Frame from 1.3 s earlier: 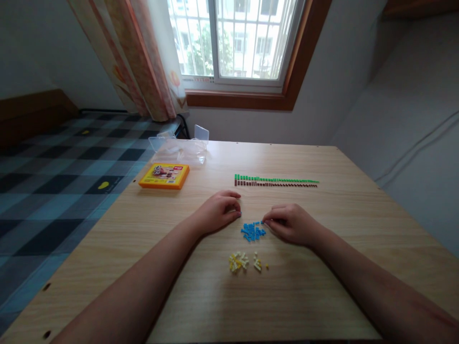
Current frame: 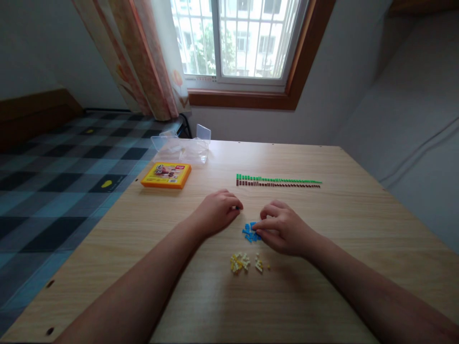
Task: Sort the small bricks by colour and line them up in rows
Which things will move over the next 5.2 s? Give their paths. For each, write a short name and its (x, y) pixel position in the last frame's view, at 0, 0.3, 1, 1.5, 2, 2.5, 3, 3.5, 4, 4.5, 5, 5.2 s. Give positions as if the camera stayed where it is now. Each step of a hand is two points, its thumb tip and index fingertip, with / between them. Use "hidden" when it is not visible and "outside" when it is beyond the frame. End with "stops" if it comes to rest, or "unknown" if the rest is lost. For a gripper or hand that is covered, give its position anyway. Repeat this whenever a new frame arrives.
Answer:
small blue brick: hidden hidden hidden hidden hidden (238, 204) (238, 204) (238, 204) (238, 204) (238, 204) (238, 197) (237, 193)
small blue brick: hidden (255, 225) (261, 208) (260, 212) stops
small blue brick: hidden hidden hidden hidden hidden hidden hidden hidden (245, 226) (252, 203) stops
left hand: (238, 211)/(241, 213) (238, 210)/(242, 212) (241, 210)/(243, 212) (239, 209)/(241, 210) (240, 205)/(242, 207) (230, 186)/(228, 197) (229, 177)/(227, 191) (229, 180)/(224, 194) (229, 180)/(225, 194) (234, 195)/(236, 197) (235, 199)/(239, 199) (233, 196)/(239, 193)
right hand: (259, 232)/(254, 233) (258, 226)/(256, 226) (263, 210)/(263, 214) (263, 211)/(259, 210) (264, 209)/(260, 211) (262, 207)/(258, 209) (250, 197)/(249, 200) (252, 234)/(251, 235) (249, 226)/(246, 229) (260, 198)/(256, 198) (257, 194)/(253, 190) (256, 193)/(251, 188)

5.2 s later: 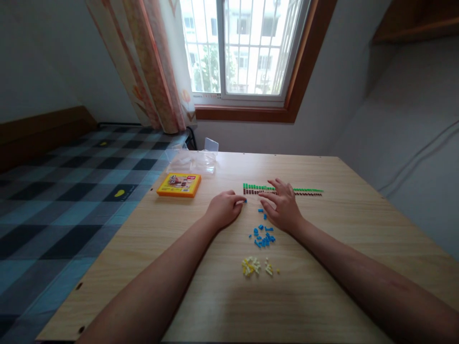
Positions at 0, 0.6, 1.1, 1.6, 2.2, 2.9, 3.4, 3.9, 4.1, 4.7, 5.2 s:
small blue brick: (260, 210) (260, 210) hidden hidden hidden (258, 211) (253, 206) (249, 202) (249, 202) (248, 199) (246, 198)
left hand: (241, 204)/(246, 201) (238, 202)/(243, 201) stops
right hand: (263, 201)/(258, 196) (255, 202)/(247, 200) (252, 202)/(244, 199) (252, 202)/(244, 199) (252, 202)/(244, 199) (261, 208)/(257, 212) (254, 202)/(254, 207) (251, 203)/(252, 206) (252, 200)/(251, 204) (252, 201)/(248, 203) (250, 200)/(244, 200)

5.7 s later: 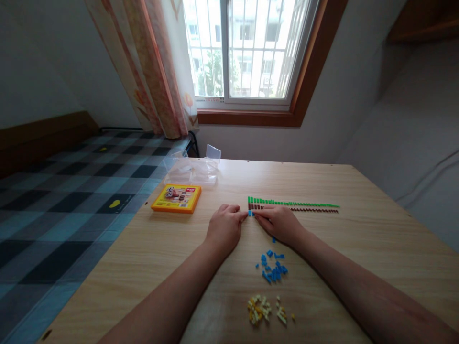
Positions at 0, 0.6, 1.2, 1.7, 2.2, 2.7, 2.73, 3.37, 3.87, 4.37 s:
small blue brick: (273, 240) (273, 240) (274, 239) (262, 216) (258, 213) stops
left hand: (242, 218)/(249, 215) (242, 217)/(249, 215) (241, 217)/(248, 215) (241, 217)/(248, 215) (241, 217)/(247, 215) (242, 220)/(249, 208) (242, 220)/(249, 208) (245, 221)/(250, 223) (270, 254)/(276, 249) (272, 255)/(276, 251)
right hand: (258, 216)/(251, 215) (258, 216)/(251, 216) (279, 241)/(277, 240) (266, 218)/(261, 221) (261, 215)/(255, 215) (261, 215)/(255, 215) (261, 215)/(255, 215) (263, 212)/(257, 212) (268, 207)/(264, 206) (288, 225)/(281, 224)

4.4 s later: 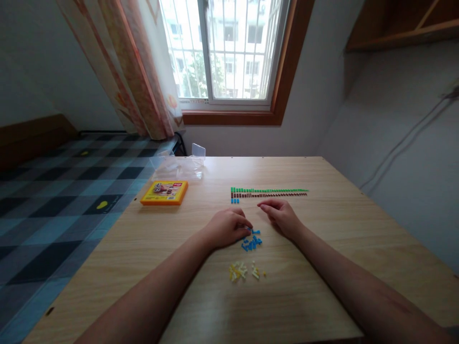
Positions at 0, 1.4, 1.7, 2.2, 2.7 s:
small blue brick: (250, 230) hidden hidden (240, 222) (240, 224)
left hand: (249, 233)/(253, 230) (242, 223)/(241, 225) (243, 225)/(244, 224) (240, 226)/(241, 225) (241, 234)/(239, 227)
right hand: (260, 207)/(257, 207) (258, 242)/(254, 245) (263, 233)/(258, 236) (271, 244)/(262, 247) (263, 247)/(258, 250)

